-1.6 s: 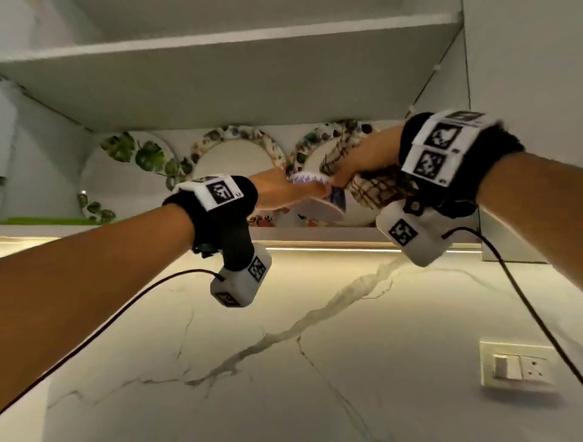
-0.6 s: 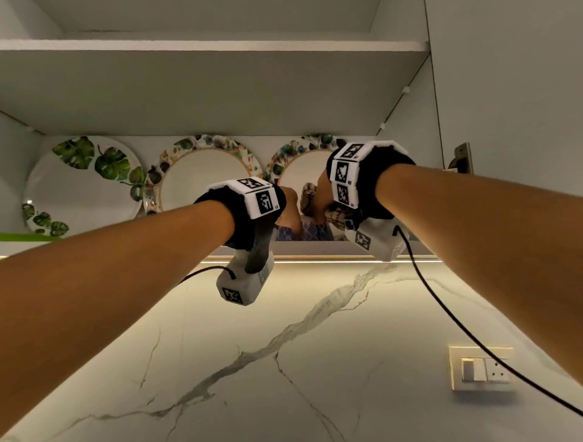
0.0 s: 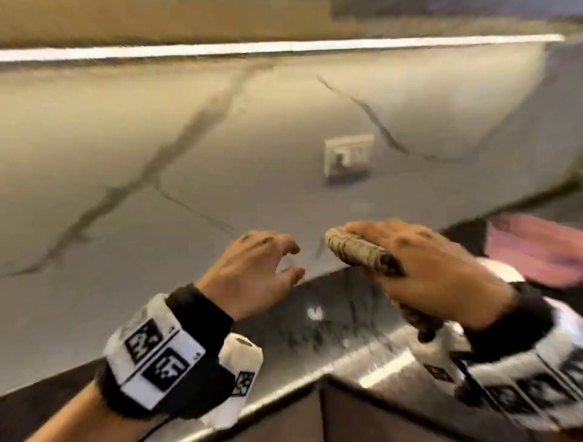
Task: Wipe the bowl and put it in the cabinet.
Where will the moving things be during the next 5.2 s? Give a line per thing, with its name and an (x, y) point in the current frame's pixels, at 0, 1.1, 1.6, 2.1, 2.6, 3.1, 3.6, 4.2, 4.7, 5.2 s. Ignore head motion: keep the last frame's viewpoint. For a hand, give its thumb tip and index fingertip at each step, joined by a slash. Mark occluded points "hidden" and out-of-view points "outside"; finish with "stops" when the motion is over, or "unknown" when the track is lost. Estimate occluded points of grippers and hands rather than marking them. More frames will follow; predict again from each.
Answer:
beige checked cloth: (373, 260) (568, 314) (433, 344) (310, 362) (285, 391) (275, 360) (274, 354) (289, 363) (327, 342) (348, 336)
white scalloped bowl: (499, 271) (493, 285) (418, 365) (313, 346) (253, 384) (260, 376) (274, 347) (273, 342) (293, 353) (305, 348)
left hand: (310, 266)/(305, 248) (488, 293)/(473, 288) (402, 340)/(413, 345) (294, 336)/(314, 336) (246, 352)/(269, 343) (244, 332)/(271, 338) (253, 328)/(285, 331) (267, 321)/(281, 315) (276, 325)/(294, 329) (294, 333)/(293, 343)
right hand: (358, 271)/(337, 227) (547, 305)/(545, 289) (433, 350)/(428, 334) (285, 382)/(286, 356) (277, 388)/(281, 390) (270, 359)/(263, 354) (266, 362)/(253, 334) (304, 365)/(293, 362) (319, 378)/(310, 323) (325, 340)/(321, 323)

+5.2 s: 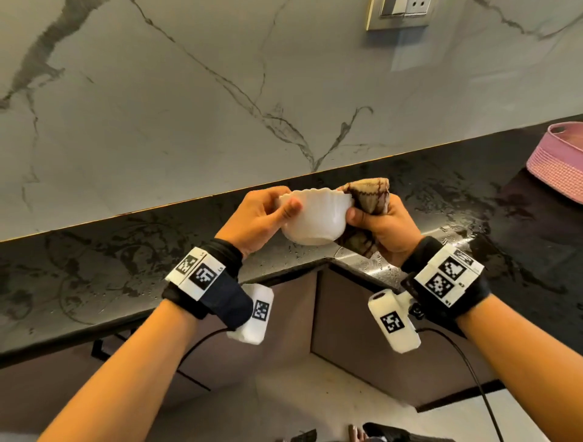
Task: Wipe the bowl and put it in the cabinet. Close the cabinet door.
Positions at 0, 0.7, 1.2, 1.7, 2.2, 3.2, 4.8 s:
beige checked cloth: (366, 210) (330, 163) (341, 221) (370, 131) hidden hidden hidden
white scalloped bowl: (315, 215) (315, 196) (307, 201) (308, 139) hidden hidden hidden
left hand: (307, 192)/(301, 211) (314, 194)/(318, 209) (319, 231)/(313, 234) (274, 124)/(270, 88) unknown
right hand: (338, 211)/(337, 192) (340, 149)/(301, 146) (338, 185)/(314, 192) (331, 166)/(357, 96) unknown

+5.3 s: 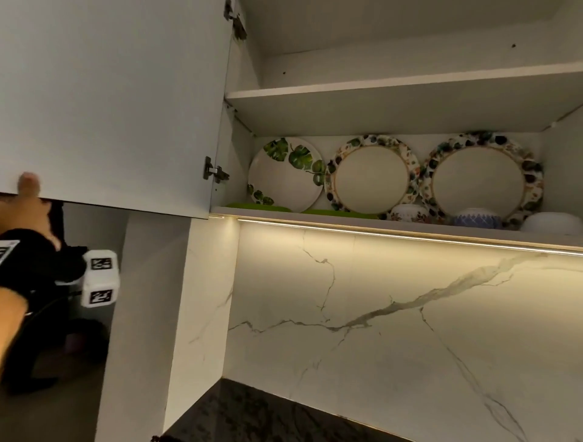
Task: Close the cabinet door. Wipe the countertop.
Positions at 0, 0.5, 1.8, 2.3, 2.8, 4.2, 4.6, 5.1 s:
beige checked cloth: hidden hidden (403, 266) (342, 350) (232, 358) (234, 396) (216, 432) (253, 403)
brown ribbed cabinet door: hidden hidden (295, 164) (263, 229) hidden hidden hidden hidden

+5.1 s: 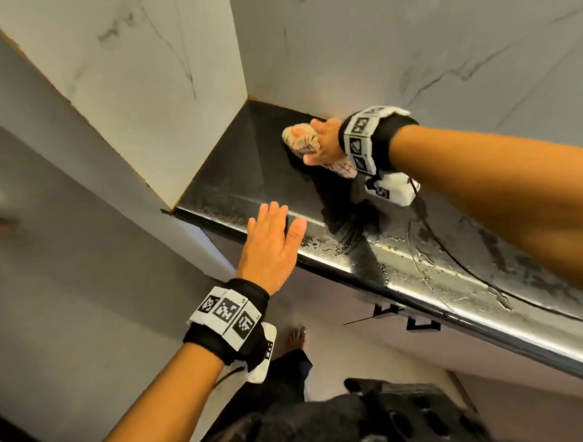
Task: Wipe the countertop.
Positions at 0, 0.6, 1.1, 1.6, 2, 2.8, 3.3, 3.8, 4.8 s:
beige checked cloth: (312, 146) (310, 232) (355, 167) (353, 212) (412, 252) (457, 228) (519, 250) (519, 200) (579, 222)
left hand: (295, 221)/(285, 202) (268, 206)/(280, 202) (281, 214)/(282, 204) (309, 225)/(294, 241) (340, 248)/(332, 236) (395, 249)/(382, 255) (403, 273)/(384, 228) (480, 287)/(469, 242) (565, 315)/(524, 262)
right hand: (303, 163)/(304, 125) (305, 276)/(304, 237) (350, 183)/(354, 138) (338, 243)/(357, 195) (406, 275)/(418, 222) (436, 253)/(452, 215) (513, 270)/(527, 218) (508, 215)/(523, 176) (573, 242)/(566, 200)

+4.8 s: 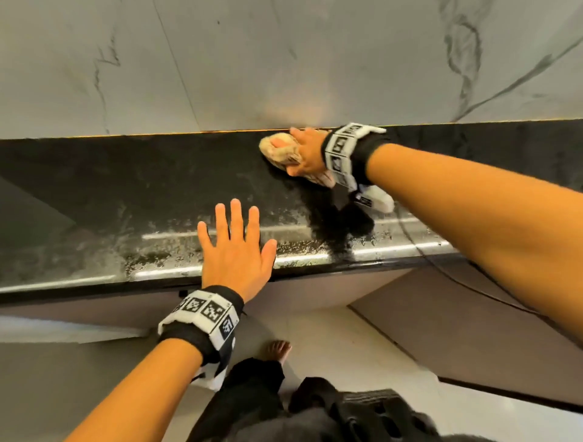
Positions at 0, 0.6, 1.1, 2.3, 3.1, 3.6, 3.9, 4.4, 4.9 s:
beige checked cloth: (290, 155) (338, 222) (484, 209) (450, 223) outside (522, 140) (560, 154) outside outside
left hand: (272, 236)/(252, 205) (268, 238)/(255, 206) (380, 221)/(366, 196) (374, 194)/(362, 171) (520, 263)/(490, 251) (543, 252)/(494, 209) (542, 250)/(496, 203) (566, 282)/(550, 250) outside
right hand: (289, 173)/(279, 141) (337, 254)/(330, 225) (472, 220)/(496, 205) (463, 252)/(433, 207) outside (517, 155)/(510, 122) (553, 166)/(565, 141) outside outside

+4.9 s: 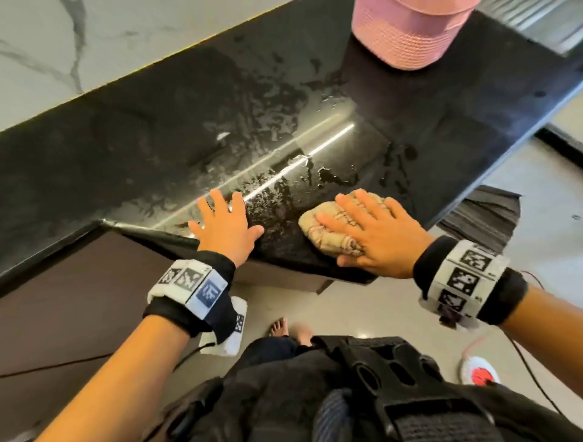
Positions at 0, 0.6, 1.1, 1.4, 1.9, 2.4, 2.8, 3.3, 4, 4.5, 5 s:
beige checked cloth: (335, 230) (359, 249) (474, 146) (419, 153) (315, 156) (377, 99) (285, 140) (336, 73) (296, 43) (246, 32) (211, 46)
left hand: (263, 224)/(237, 192) (306, 232)/(274, 195) (330, 228)/(281, 198) (315, 225)/(282, 196) (294, 208)/(267, 195) (280, 173)/(253, 152) (266, 163)/(245, 136) (270, 157)/(243, 125) (265, 125)/(225, 106) (247, 112)/(199, 94) (243, 100)/(194, 76)
right hand: (329, 246)/(327, 213) (369, 276)/(344, 242) (465, 166)/(465, 142) (413, 166)/(399, 151) (321, 182)/(309, 145) (363, 114)/(386, 85) (296, 163)/(272, 132) (326, 79)/(335, 61) (284, 46)/(301, 36) (243, 34)/(239, 24) (208, 61)/(219, 37)

